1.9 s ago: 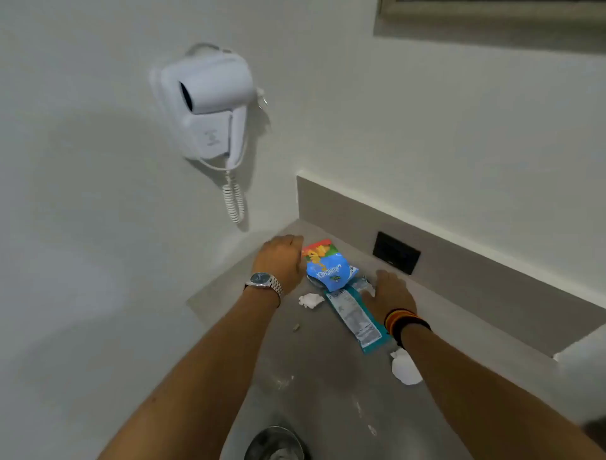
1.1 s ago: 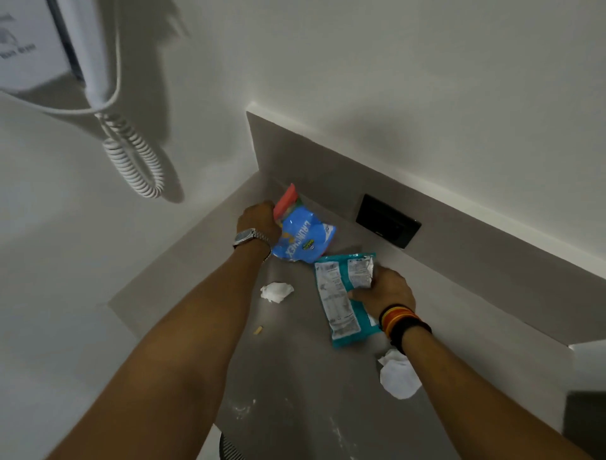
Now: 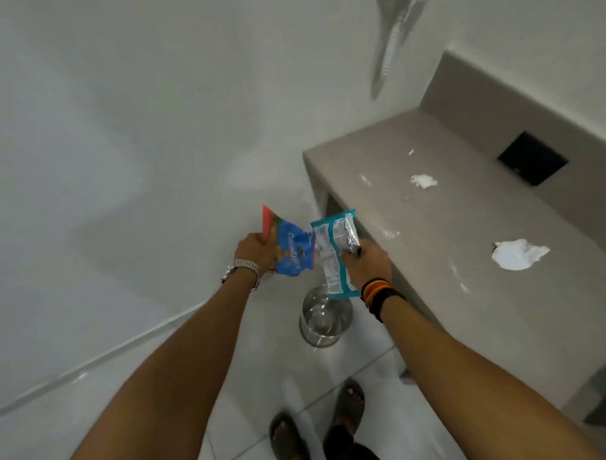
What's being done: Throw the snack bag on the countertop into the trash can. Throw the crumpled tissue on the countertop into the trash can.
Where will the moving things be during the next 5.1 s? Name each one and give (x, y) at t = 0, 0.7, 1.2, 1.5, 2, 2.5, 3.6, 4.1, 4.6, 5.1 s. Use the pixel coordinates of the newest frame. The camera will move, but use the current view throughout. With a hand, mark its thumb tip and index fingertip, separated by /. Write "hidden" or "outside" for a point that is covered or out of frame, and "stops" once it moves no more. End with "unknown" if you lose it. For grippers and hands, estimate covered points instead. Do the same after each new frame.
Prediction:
blue snack bag: (289, 245) (323, 316) (317, 313) stops
teal snack bag: (337, 254) (338, 327) (326, 317) stops
tiny white scrap: (411, 152) (411, 152) (411, 152) (411, 152) (411, 152) (418, 145) (307, 252) hidden hidden hidden
tiny tan scrap: (405, 198) (405, 198) (405, 198) (405, 198) (405, 198) (407, 195) (333, 268) hidden hidden hidden
left hand: (275, 239)/(278, 256) (316, 292)/(312, 299) (320, 298)/(316, 289) (320, 256)/(318, 232) (396, 159)/(398, 147) (416, 144)/(408, 150) (308, 258)/(308, 259) (317, 313)/(318, 307) (316, 277)/(313, 251) (419, 184)/(422, 163)
right hand: (346, 252)/(347, 260) (336, 304)/(339, 304) (331, 302)/(334, 283) (344, 269)/(347, 239) (428, 191)/(424, 181) (414, 189)/(410, 192) (335, 271)/(330, 276) (334, 310)/(337, 305) (326, 294)/(340, 263) (456, 213)/(482, 190)

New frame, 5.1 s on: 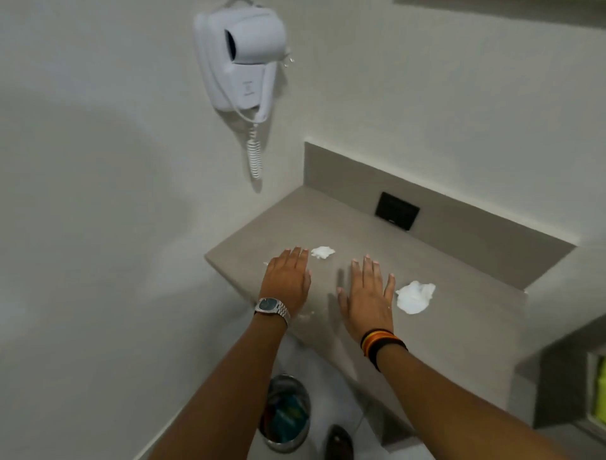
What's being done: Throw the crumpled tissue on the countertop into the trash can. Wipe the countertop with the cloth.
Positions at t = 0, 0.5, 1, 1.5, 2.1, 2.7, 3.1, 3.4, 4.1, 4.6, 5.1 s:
small crumpled tissue: (323, 252) (325, 250) (273, 285) (250, 417) hidden hidden hidden hidden hidden hidden hidden
large crumpled tissue: (415, 297) (403, 287) (301, 300) (281, 414) (284, 418) (287, 408) (288, 403) stops
yellow cloth: (601, 389) (601, 389) (601, 389) (601, 389) (601, 389) (601, 389) (601, 389) (601, 389) outside (441, 329) (409, 346)
left hand: (306, 272)/(304, 251) (318, 258)/(325, 251) (269, 286)/(270, 289) (240, 430)/(249, 421) (277, 425)/(272, 400) (237, 359)/(238, 322) (337, 312)/(339, 273) (504, 336)/(508, 300) outside/(603, 399) (441, 354)/(422, 355) (286, 366)/(280, 342)
right hand: (344, 289)/(357, 262) (411, 290)/(404, 285) (308, 295)/(302, 296) (282, 416)/(277, 416) (285, 417)/(284, 396) (264, 381)/(266, 335) (394, 336)/(397, 291) (590, 374)/(600, 333) outside (443, 324)/(452, 333) (317, 371)/(316, 339)

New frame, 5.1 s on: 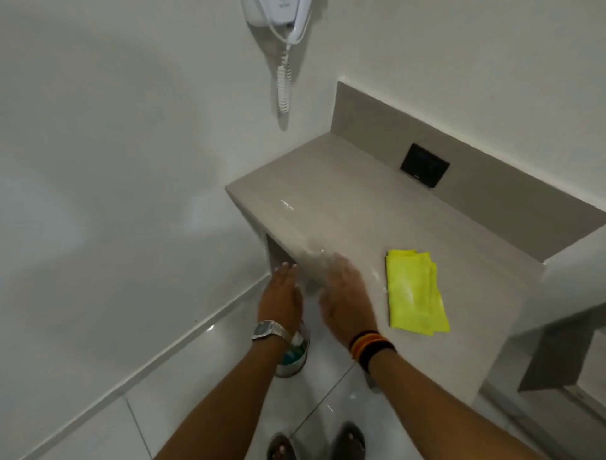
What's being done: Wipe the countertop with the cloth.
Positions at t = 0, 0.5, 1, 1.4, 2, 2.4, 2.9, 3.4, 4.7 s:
yellow cloth: (415, 291) (415, 291) (415, 291) (415, 291) (419, 285) (442, 310) (375, 274) (316, 217) (303, 354)
metal trash can: (292, 354) (292, 354) (280, 334) (255, 327) (292, 360) (326, 373) (309, 345) (279, 303) (286, 360)
left hand: (294, 287)/(291, 267) (266, 351)/(258, 336) (265, 352)/(265, 360) (246, 365)/(248, 365) (280, 398)/(274, 401) (321, 400)/(317, 410) (297, 353)/(298, 364) (254, 297)/(256, 304) (279, 381)/(279, 389)
right hand: (322, 294)/(325, 268) (285, 349)/(294, 335) (293, 352)/(298, 339) (284, 339)/(285, 322) (388, 303)/(411, 281) (416, 318)/(445, 312) (335, 294)/(371, 270) (284, 214)/(318, 214) (312, 361)/(312, 345)

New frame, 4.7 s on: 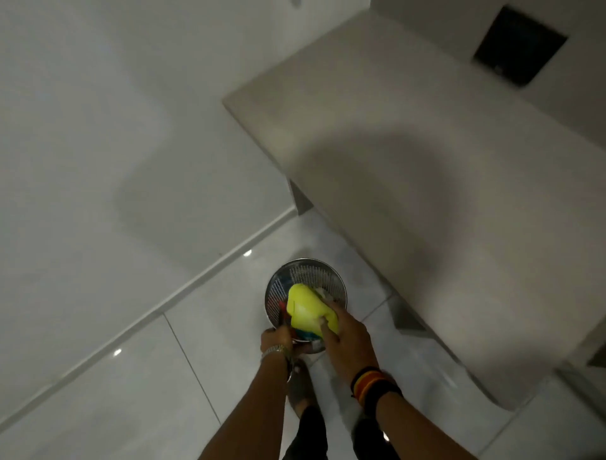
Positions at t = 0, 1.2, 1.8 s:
yellow cloth: (311, 309) (285, 325) outside
metal trash can: (306, 301) (324, 324) (324, 324)
left hand: (289, 329)/(290, 336) (248, 302)/(260, 297) outside
right hand: (322, 318)/(323, 299) (297, 324)/(321, 301) outside

